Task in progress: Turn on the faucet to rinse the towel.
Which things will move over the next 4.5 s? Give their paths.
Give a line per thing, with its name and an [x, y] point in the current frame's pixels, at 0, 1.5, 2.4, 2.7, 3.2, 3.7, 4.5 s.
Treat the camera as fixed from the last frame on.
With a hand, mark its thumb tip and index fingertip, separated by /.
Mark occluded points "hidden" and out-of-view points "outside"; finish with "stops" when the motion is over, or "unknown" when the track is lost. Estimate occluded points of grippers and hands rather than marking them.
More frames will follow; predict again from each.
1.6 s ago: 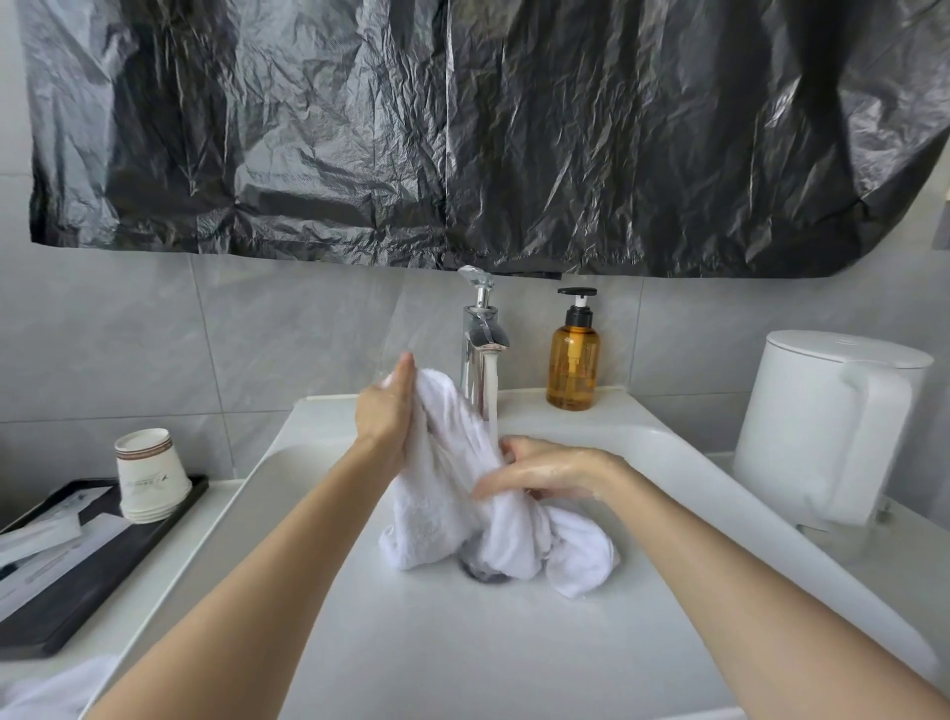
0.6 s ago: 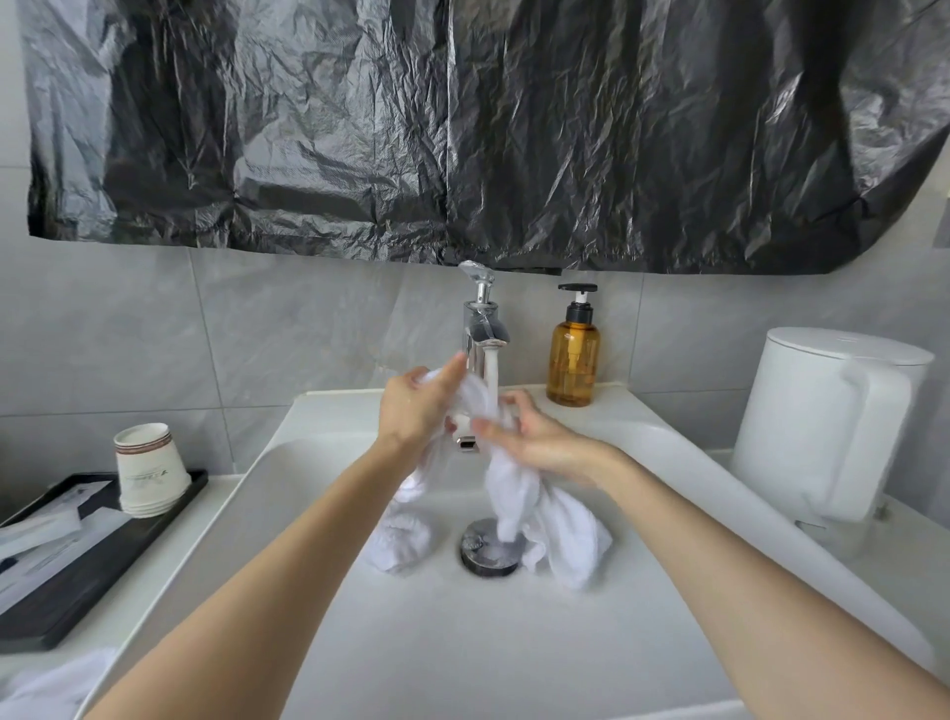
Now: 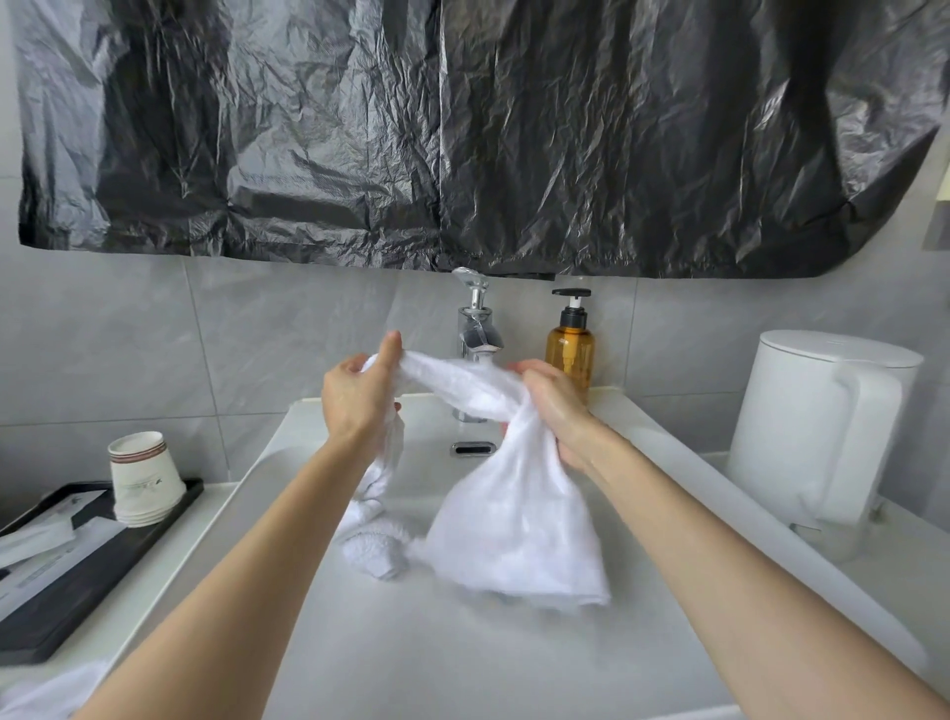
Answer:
white towel: [512, 475] [481, 510] [496, 516] [496, 522] [530, 494] [485, 514] [509, 513]
left hand: [393, 332]/[393, 370] [486, 388]/[477, 430] [487, 379]/[487, 398] [494, 394]/[499, 401] [494, 453]/[485, 430] [480, 355]/[495, 379] [499, 473]/[489, 450]
right hand: [520, 384]/[495, 372] [501, 371]/[497, 406] [495, 364]/[486, 381] [506, 369]/[500, 405] [555, 344]/[544, 369] [487, 372]/[475, 390] [574, 339]/[552, 367]

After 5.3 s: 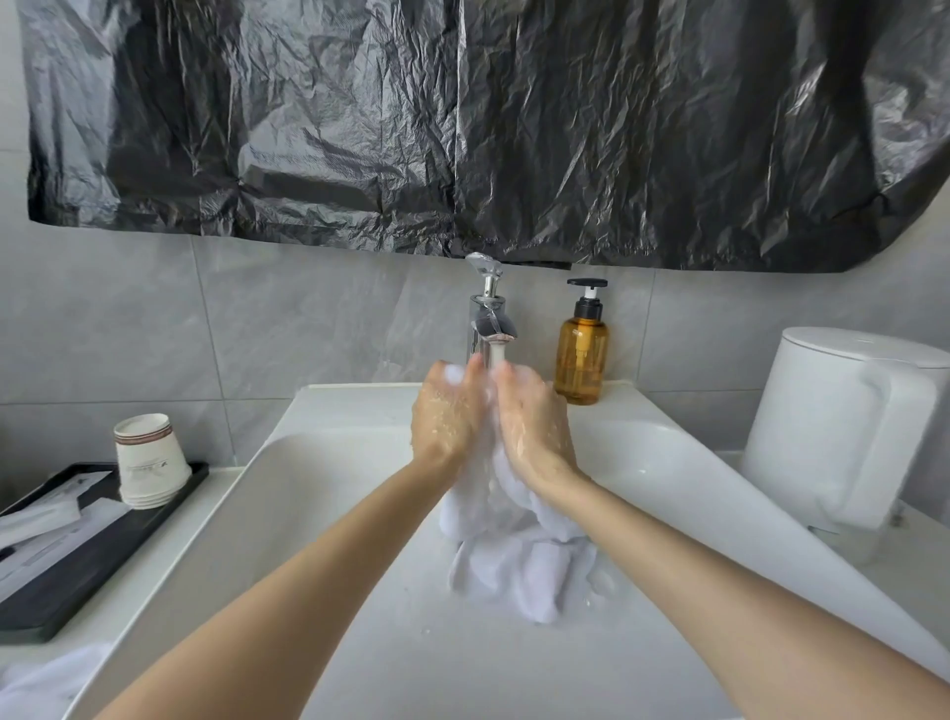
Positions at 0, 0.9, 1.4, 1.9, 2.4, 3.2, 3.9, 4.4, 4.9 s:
white towel: [497, 505] [492, 504] [524, 494] [487, 464] [508, 453] [473, 480] [446, 476] [509, 446] [463, 477]
left hand: [477, 346]/[468, 391] [427, 433]/[401, 419] [506, 461]/[499, 387] [438, 387]/[427, 370] [481, 407]/[485, 371] [491, 363]/[506, 373] [448, 352]/[455, 392] [480, 370]/[482, 390] [476, 360]/[475, 377]
right hand: [502, 351]/[492, 387] [500, 496]/[501, 429] [507, 377]/[517, 367] [491, 470]/[480, 445] [501, 382]/[483, 381] [498, 354]/[487, 362] [458, 437]/[479, 390] [500, 390]/[502, 385] [487, 379]/[471, 375]

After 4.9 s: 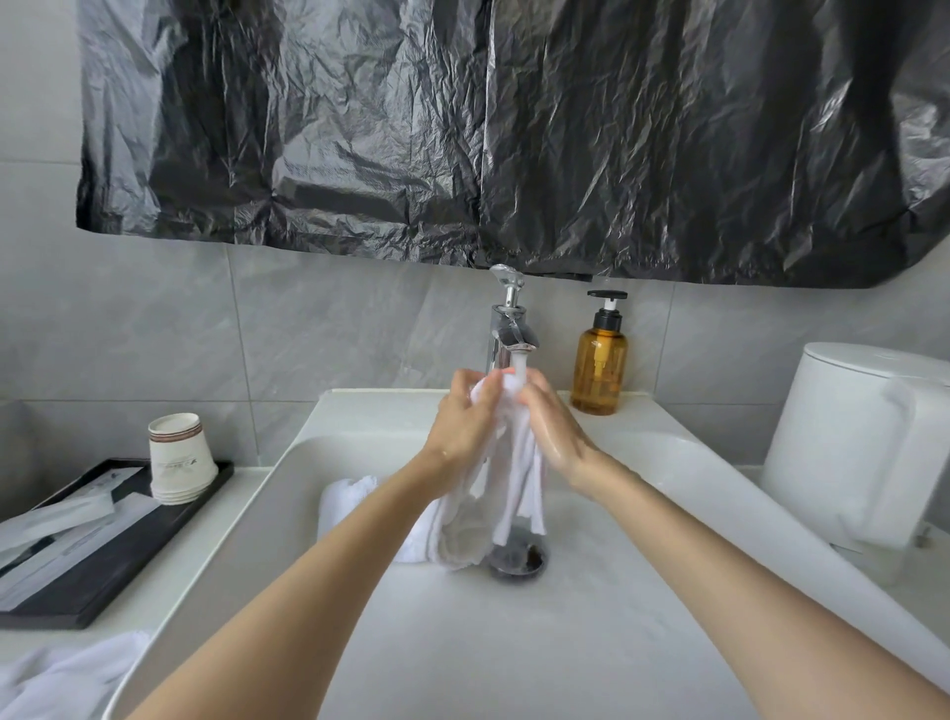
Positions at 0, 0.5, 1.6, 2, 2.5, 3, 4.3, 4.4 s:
white towel: [482, 482] [467, 509] [501, 471] [505, 495] [472, 502] [464, 465] [495, 473] [495, 489]
left hand: [498, 368]/[496, 385] [501, 387]/[500, 417] [531, 414]/[507, 373] [501, 357]/[519, 383] [507, 378]/[503, 421] [448, 358]/[452, 393] [509, 367]/[503, 387] [515, 370]/[512, 399]
right hand: [508, 387]/[492, 383] [514, 379]/[507, 426] [539, 360]/[540, 378] [512, 362]/[506, 382] [523, 379]/[522, 410] [504, 423]/[523, 392] [524, 393]/[499, 387] [512, 398]/[490, 400]

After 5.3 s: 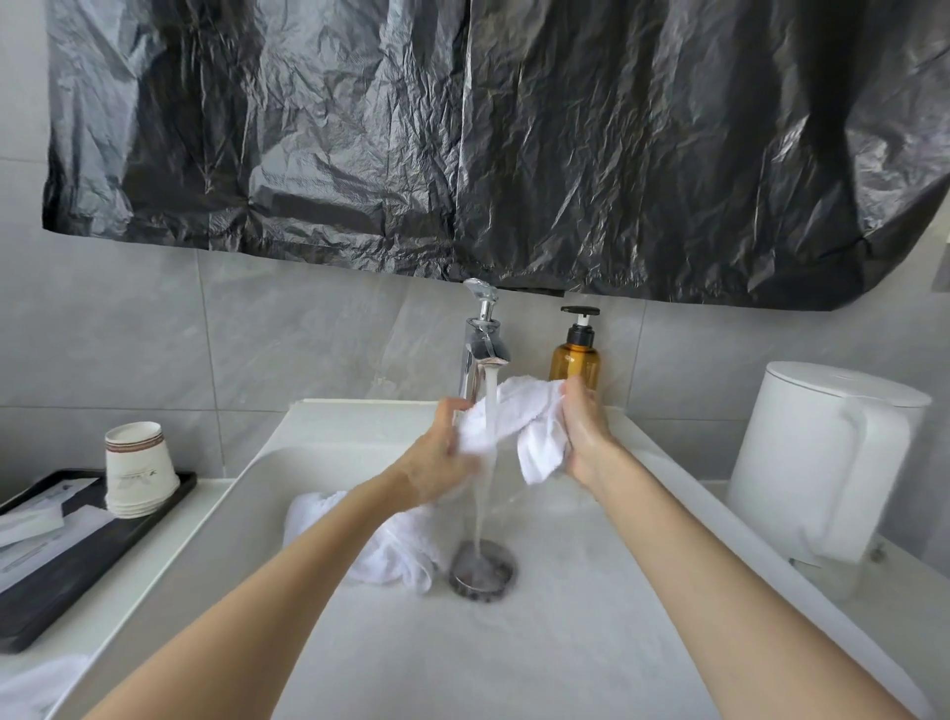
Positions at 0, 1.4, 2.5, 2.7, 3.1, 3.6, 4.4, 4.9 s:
white towel: [482, 438] [492, 501] [474, 429] [440, 468] [484, 478] [462, 487] [528, 483] [466, 493]
left hand: [482, 462]/[471, 415] [454, 374]/[456, 393] [447, 421]/[464, 433] [441, 387]/[452, 398] [493, 417]/[492, 405] [461, 374]/[472, 389] [511, 516]/[494, 482] [467, 408]/[476, 405]
right hand: [558, 385]/[545, 395] [502, 393]/[492, 398] [533, 366]/[525, 389] [472, 387]/[461, 399] [504, 366]/[508, 385] [489, 373]/[482, 379] [571, 357]/[550, 385] [465, 387]/[465, 406]

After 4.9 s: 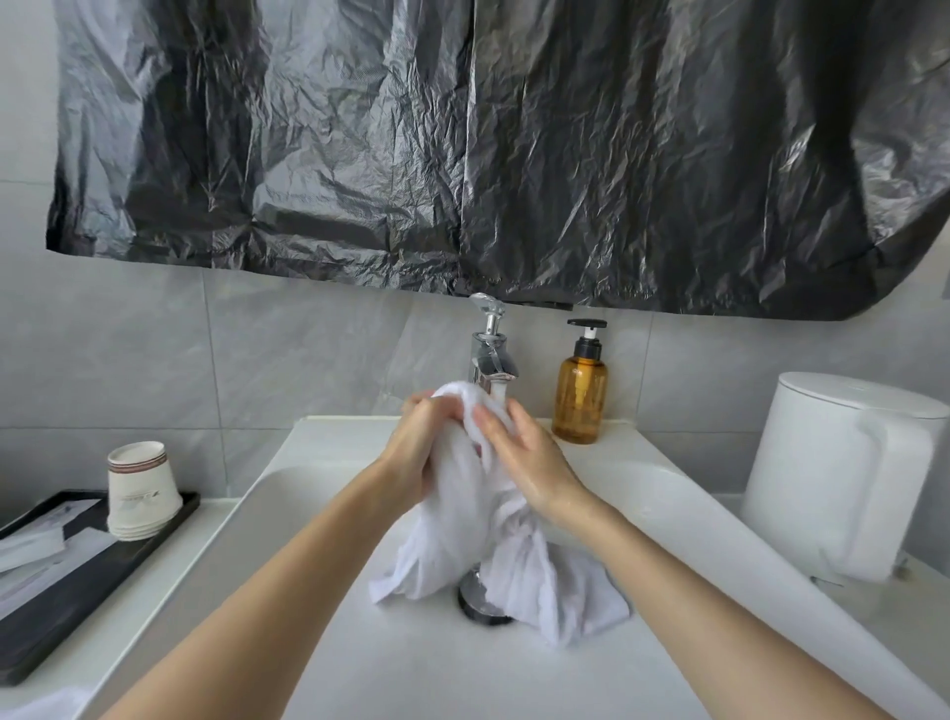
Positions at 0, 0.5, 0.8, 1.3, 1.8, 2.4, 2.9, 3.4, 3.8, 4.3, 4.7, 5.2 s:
white towel: [475, 512] [492, 531] [489, 543] [539, 519] [474, 510] [542, 508] [496, 532] [520, 527] [554, 499] [520, 539] [517, 536] [542, 516]
left hand: [476, 425]/[484, 421] [470, 393]/[487, 416] [474, 409]/[481, 441] [526, 484]/[495, 457] [471, 406]/[473, 426] [498, 449]/[499, 446] [482, 392]/[496, 422] [495, 393]/[507, 437] [520, 479]/[527, 471] [489, 392]/[499, 402] [481, 404]/[476, 446] [537, 472]/[524, 423]
right hand: [472, 403]/[473, 423] [493, 392]/[492, 408] [511, 436]/[500, 439] [585, 363]/[556, 393] [501, 396]/[488, 411] [562, 381]/[543, 407] [505, 395]/[490, 423] [541, 379]/[528, 421] [593, 392]/[584, 398] [504, 397]/[498, 422] [503, 435]/[509, 455] [539, 367]/[538, 393]

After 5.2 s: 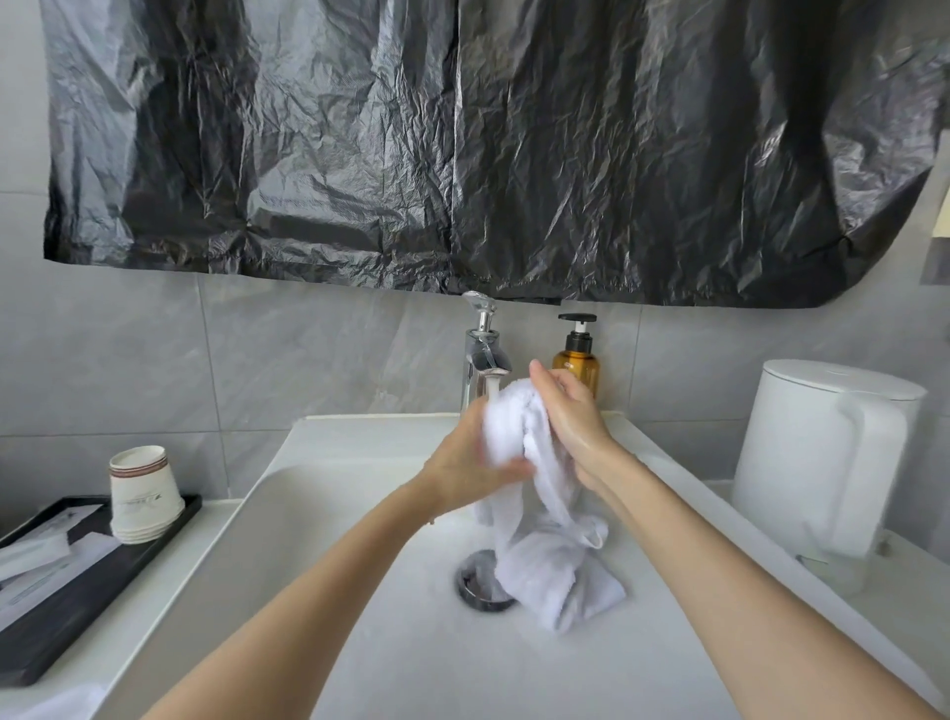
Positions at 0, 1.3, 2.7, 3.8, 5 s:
white towel: [537, 505] [504, 507] [452, 471] [483, 521] [477, 509]
left hand: [532, 463]/[518, 416] [464, 447]/[470, 417] [415, 402]/[417, 402] [480, 405]/[477, 430] [470, 399]/[480, 427]
right hand: [531, 361]/[531, 387] [479, 470]/[492, 417] [484, 480]/[481, 456] [497, 414]/[489, 422] [484, 397]/[494, 406]

